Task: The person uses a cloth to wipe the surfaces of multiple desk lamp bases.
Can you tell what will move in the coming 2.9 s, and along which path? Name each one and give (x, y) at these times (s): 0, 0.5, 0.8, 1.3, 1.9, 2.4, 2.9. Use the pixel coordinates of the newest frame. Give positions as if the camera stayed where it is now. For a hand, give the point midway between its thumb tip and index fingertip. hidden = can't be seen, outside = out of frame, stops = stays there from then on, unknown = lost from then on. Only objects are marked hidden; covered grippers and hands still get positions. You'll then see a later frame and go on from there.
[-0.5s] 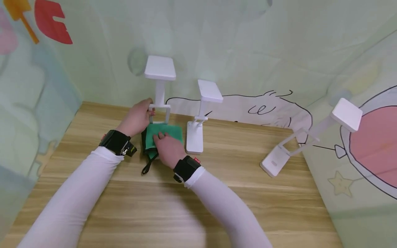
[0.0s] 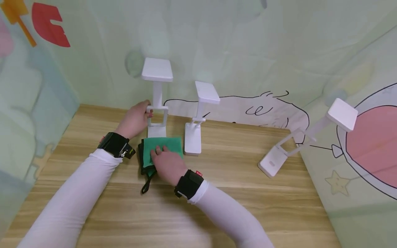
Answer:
green cloth with black trim: (159, 153) (151, 156) (149, 141) (157, 139) (158, 159) (160, 162) (182, 164)
left hand: (155, 112) (155, 112) (156, 112) (155, 111) (156, 112) (157, 112) (152, 103)
right hand: (159, 156) (151, 160) (154, 146) (161, 143) (162, 163) (170, 163) (194, 154)

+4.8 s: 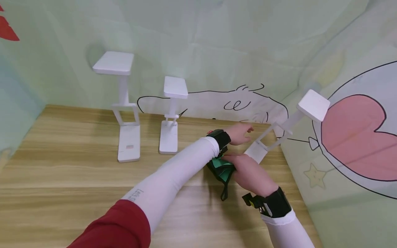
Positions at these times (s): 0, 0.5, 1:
white folding desk lamp: (284, 129) (283, 128) (275, 127)
left hand: (257, 134) (276, 127) (273, 128)

